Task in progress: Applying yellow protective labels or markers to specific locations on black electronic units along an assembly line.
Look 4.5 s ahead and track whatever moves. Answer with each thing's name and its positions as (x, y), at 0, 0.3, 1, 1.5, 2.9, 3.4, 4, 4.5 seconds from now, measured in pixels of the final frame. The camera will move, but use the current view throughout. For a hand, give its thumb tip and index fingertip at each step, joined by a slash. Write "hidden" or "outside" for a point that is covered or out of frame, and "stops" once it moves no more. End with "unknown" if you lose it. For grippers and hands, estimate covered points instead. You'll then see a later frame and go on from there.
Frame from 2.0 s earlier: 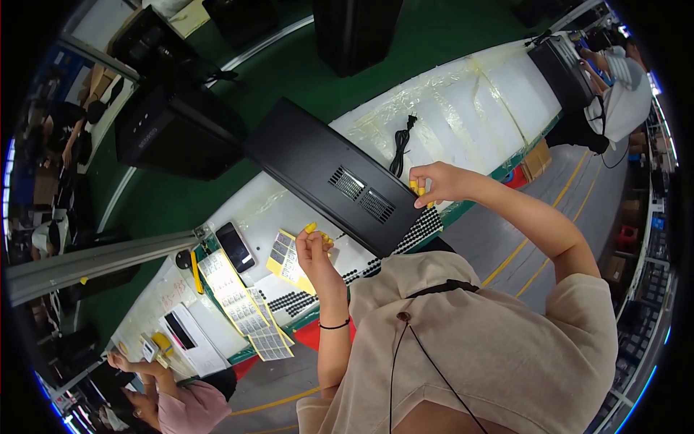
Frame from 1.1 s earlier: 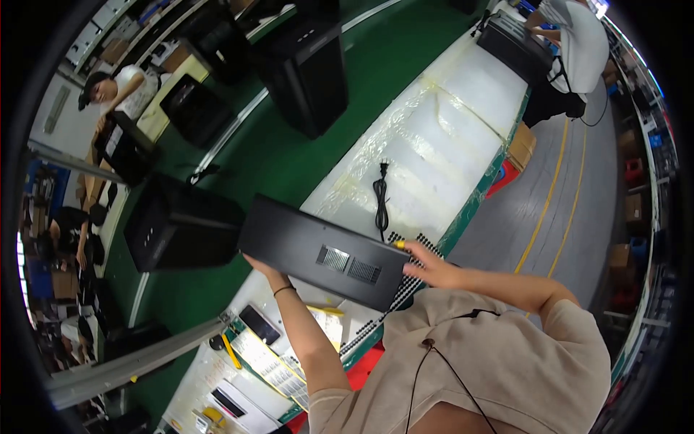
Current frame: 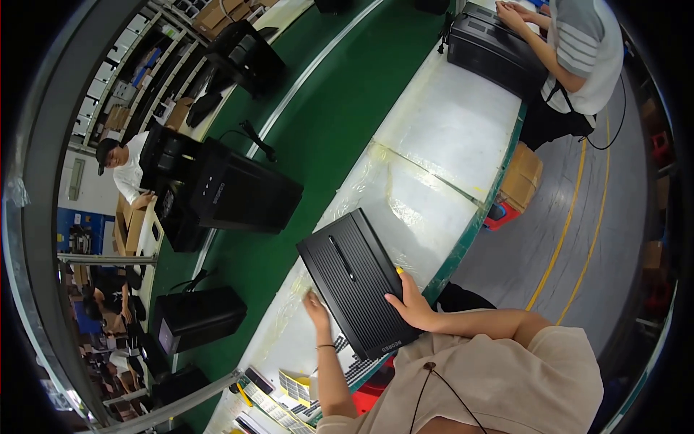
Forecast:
black electronic unit: (358, 284) (380, 265) (426, 221) (438, 181) (463, 116) stops
black electronic unit: (244, 190) (244, 190) (244, 190) (244, 190) (244, 190) (264, 159) (346, 203) (307, 274)
left hand: (311, 292)/(307, 287) (336, 285)/(345, 274) (356, 177)/(339, 169) (380, 192)/(365, 177) (453, 182)/(448, 172) (322, 235)/(332, 226) (333, 250)/(346, 237) (351, 348)/(285, 335)
right hand: (388, 297)/(399, 272) (413, 260)/(415, 239) (468, 284)/(451, 292) (516, 183)/(493, 186) (424, 86)/(430, 70) (249, 123)/(260, 112) (386, 171)/(381, 173) (311, 253)/(303, 255)

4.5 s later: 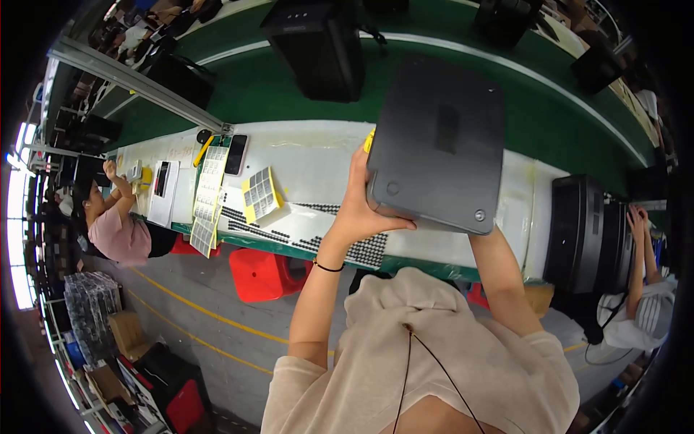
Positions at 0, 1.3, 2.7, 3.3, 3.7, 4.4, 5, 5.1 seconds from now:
black electronic unit: (437, 143) (345, 133) stops
left hand: (409, 228)/(375, 147) (328, 245)/(339, 236) (299, 112)/(289, 91) (327, 80)/(335, 68) (326, 90)/(324, 70) (322, 96)/(334, 89) (264, 179)/(235, 155) (266, 185)/(235, 159)
right hand: (459, 140)/(441, 132) (352, 241)/(352, 236) (409, 93)/(413, 87) (396, 88)/(411, 71) (395, 85)/(406, 72) (392, 84)/(405, 70) (389, 205)/(396, 201) (389, 207)/(394, 203)

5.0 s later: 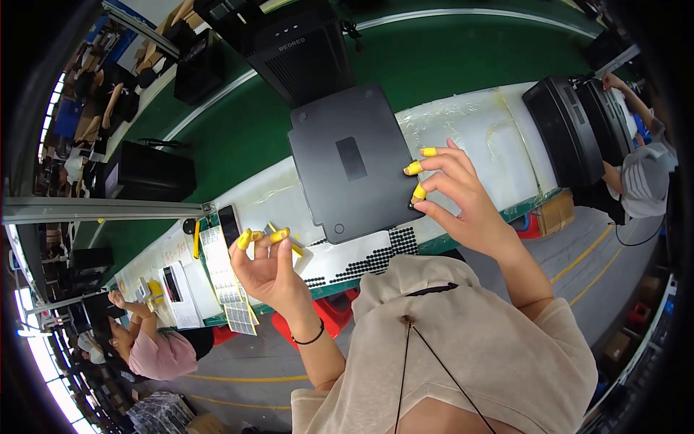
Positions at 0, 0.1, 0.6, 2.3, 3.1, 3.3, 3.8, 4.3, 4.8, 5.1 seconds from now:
yellow label sheet: (291, 246) (291, 246) (291, 246) (278, 250) (283, 274) (298, 257) (346, 269) (338, 266) (340, 260) (340, 257)
left hand: (289, 242)/(248, 235) (294, 247)/(251, 239) (335, 238)/(301, 220) (267, 268)/(258, 275) (249, 299)/(216, 295) (319, 299)/(286, 270) (373, 311)/(377, 289) (356, 296)/(360, 273) (345, 284)/(351, 263) (351, 280)/(352, 258)
right hand: (420, 205)/(425, 200) (419, 207)/(423, 202) (418, 226)/(418, 211) (610, 402)/(585, 423) (310, 257)/(307, 230) (341, 269)/(346, 241) (403, 287)/(399, 298) (395, 267)/(393, 262) (394, 262)/(389, 256) (391, 252)/(390, 251)

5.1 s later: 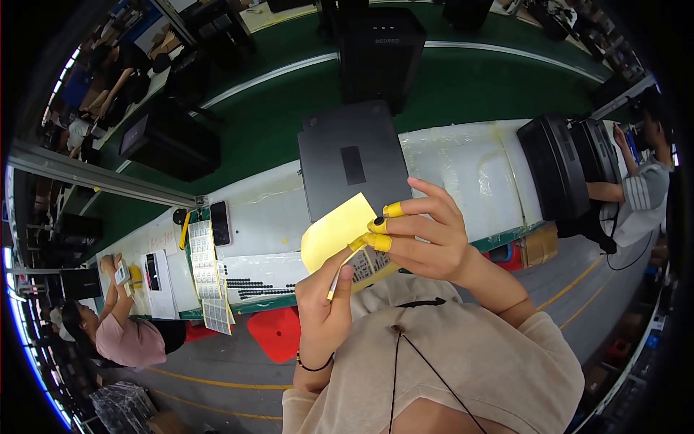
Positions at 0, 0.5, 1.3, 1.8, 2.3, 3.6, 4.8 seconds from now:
black electronic unit: (354, 163) (354, 163) (354, 163) (354, 163) (354, 163) (492, 161) (544, 168)
black electronic unit: (382, 56) (382, 56) (382, 56) (382, 56) (382, 56) (382, 56) (411, 50)
yellow label sheet: (345, 239) (342, 281) (320, 333) (323, 332) (324, 330) (297, 244) (285, 222)
white printed label: (375, 258) (429, 192) (355, 163) (355, 163) (353, 166) (502, 155) (577, 154)
left hand: (350, 266)/(351, 246) (291, 315)/(306, 303) (262, 325)/(284, 325) (260, 318)/(285, 321) (260, 317)/(288, 319) (259, 248)/(266, 240) (271, 206)/(258, 203)
right hand: (388, 245)/(389, 242) (419, 204)/(425, 204) (354, 153)/(344, 130) (353, 153)/(344, 132) (351, 160)/(341, 133) (514, 122)/(509, 106) (447, 20)/(466, 27)

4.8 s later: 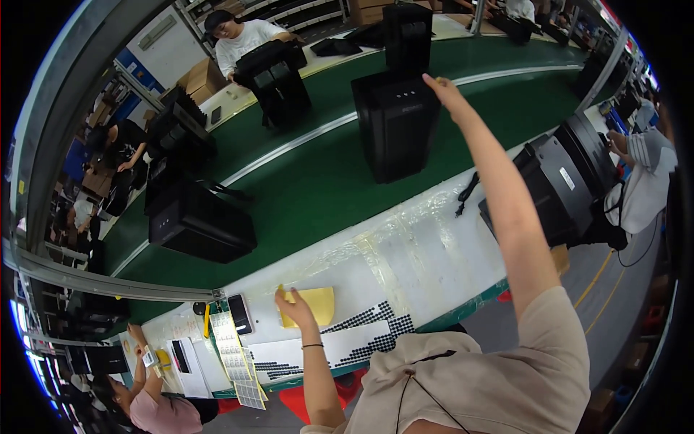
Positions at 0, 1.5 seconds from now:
black electronic unit: (396, 125) (367, 265)
left hand: (292, 292)/(279, 290) (379, 323)/(347, 296)
right hand: (422, 80)/(440, 79) (398, 206)/(383, 216)

